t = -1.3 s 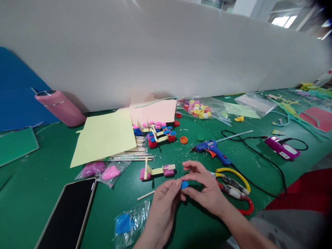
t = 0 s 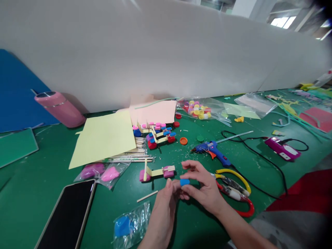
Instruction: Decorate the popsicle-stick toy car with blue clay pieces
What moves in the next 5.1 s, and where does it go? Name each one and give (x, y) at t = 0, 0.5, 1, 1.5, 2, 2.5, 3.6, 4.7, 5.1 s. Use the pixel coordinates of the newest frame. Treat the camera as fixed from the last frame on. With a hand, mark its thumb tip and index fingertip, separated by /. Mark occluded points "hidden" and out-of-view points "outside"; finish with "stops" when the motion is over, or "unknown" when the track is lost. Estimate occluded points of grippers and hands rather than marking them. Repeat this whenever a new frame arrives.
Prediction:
small blue clay piece: (185, 183) (184, 183) (184, 182) (185, 184) (181, 184) (188, 198) (191, 201) (185, 186) (184, 188)
left hand: (172, 178)/(189, 183) (172, 178)/(188, 181) (174, 178)/(189, 181) (172, 177)/(186, 184) (181, 183)/(186, 186) (192, 197)/(197, 201) (192, 202)/(197, 207) (184, 184)/(190, 188) (185, 185)/(188, 188)
right hand: (184, 187)/(180, 179) (182, 189)/(178, 180) (182, 191)/(178, 174) (181, 191)/(177, 180) (187, 195)/(179, 177) (191, 212)/(178, 195) (194, 219)/(179, 199) (184, 193)/(179, 187) (183, 198)/(177, 184)

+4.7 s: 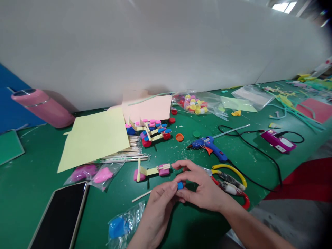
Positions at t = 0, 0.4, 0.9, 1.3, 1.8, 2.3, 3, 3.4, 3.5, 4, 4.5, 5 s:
small blue clay piece: (180, 185) (179, 188) (179, 186) (179, 186) (179, 185) (176, 185) (172, 180) (170, 180) (170, 180) (168, 179) (176, 184) (181, 186)
left hand: (178, 184)/(185, 187) (180, 185)/(183, 188) (179, 184)/(183, 187) (177, 182)/(184, 183) (178, 184)/(183, 185) (182, 186)/(185, 189) (172, 180)/(175, 180) (173, 180)/(177, 182) (173, 179)/(178, 184) (171, 178)/(177, 183) (174, 181)/(179, 185) (177, 183)/(184, 188)
right hand: (179, 193)/(173, 187) (178, 197)/(172, 184) (178, 199)/(171, 182) (178, 195)/(172, 184) (178, 197)/(172, 181) (180, 191)/(170, 186) (177, 196)/(171, 172) (176, 205)/(170, 174) (175, 207)/(170, 173) (174, 211)/(171, 172) (175, 201)/(170, 176) (178, 194)/(174, 186)

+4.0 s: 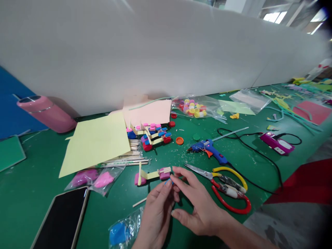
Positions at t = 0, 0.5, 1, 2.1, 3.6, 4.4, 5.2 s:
small blue clay piece: (169, 182) (177, 187) (182, 189) (191, 174) (180, 185) (184, 189) (185, 190)
left hand: (172, 182)/(178, 187) (175, 184)/(180, 188) (178, 186)/(185, 191) (176, 184)/(172, 175) (176, 187)/(181, 198) (178, 190)/(183, 202) (180, 190)/(185, 194)
right hand: (176, 214)/(172, 175) (177, 204)/(171, 179) (180, 197)/(175, 189) (192, 171)/(184, 173) (182, 192)/(175, 178) (182, 195)/(177, 186) (182, 199)/(178, 184)

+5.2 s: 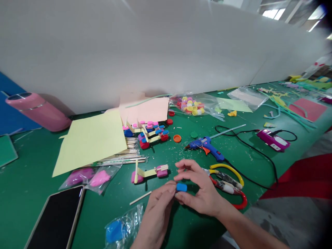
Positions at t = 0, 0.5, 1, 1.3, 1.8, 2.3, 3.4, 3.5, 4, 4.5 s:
small blue clay piece: (182, 187) (179, 190) (178, 192) (178, 191) (178, 188) (181, 185) (179, 185) (189, 176) (215, 184) (207, 177)
left hand: (177, 187)/(181, 191) (174, 186)/(179, 191) (173, 188)/(177, 187) (171, 186)/(175, 187) (173, 187)/(177, 188) (175, 187)/(180, 198) (174, 186)/(182, 196) (174, 186)/(183, 189) (177, 186)/(185, 188) (183, 188)/(189, 191)
right hand: (178, 197)/(174, 181) (178, 198)/(173, 186) (177, 199)/(172, 188) (176, 199)/(171, 188) (177, 195)/(173, 184) (180, 190)/(176, 184) (182, 189)/(176, 181) (190, 180)/(186, 173) (216, 188)/(210, 184) (207, 181)/(202, 176)

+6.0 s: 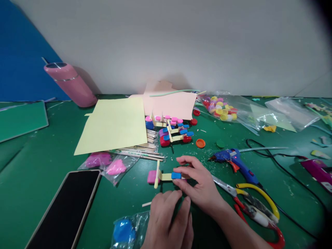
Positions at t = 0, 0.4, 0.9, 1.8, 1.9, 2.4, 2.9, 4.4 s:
left hand: (182, 213)/(190, 202) (182, 212)/(191, 201) (182, 209)/(189, 192) (183, 202)/(177, 177) (186, 200)/(176, 172) (186, 199)/(186, 174) (188, 199)/(185, 175) (188, 201)/(184, 176)

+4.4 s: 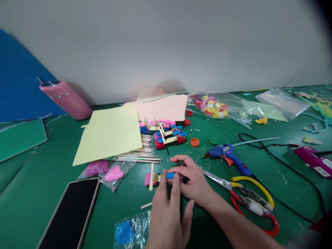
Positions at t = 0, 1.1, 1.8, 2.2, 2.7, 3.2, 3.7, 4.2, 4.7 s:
left hand: (184, 199)/(178, 175) (183, 198)/(170, 173) (181, 196)/(164, 174) stops
right hand: (172, 179)/(167, 174) (174, 180)/(169, 169) (175, 180)/(170, 173) (173, 182)/(169, 170) (171, 181)/(166, 173) (171, 181)/(166, 174) (170, 181)/(166, 173) (176, 182)/(171, 172) (180, 177)/(173, 170)

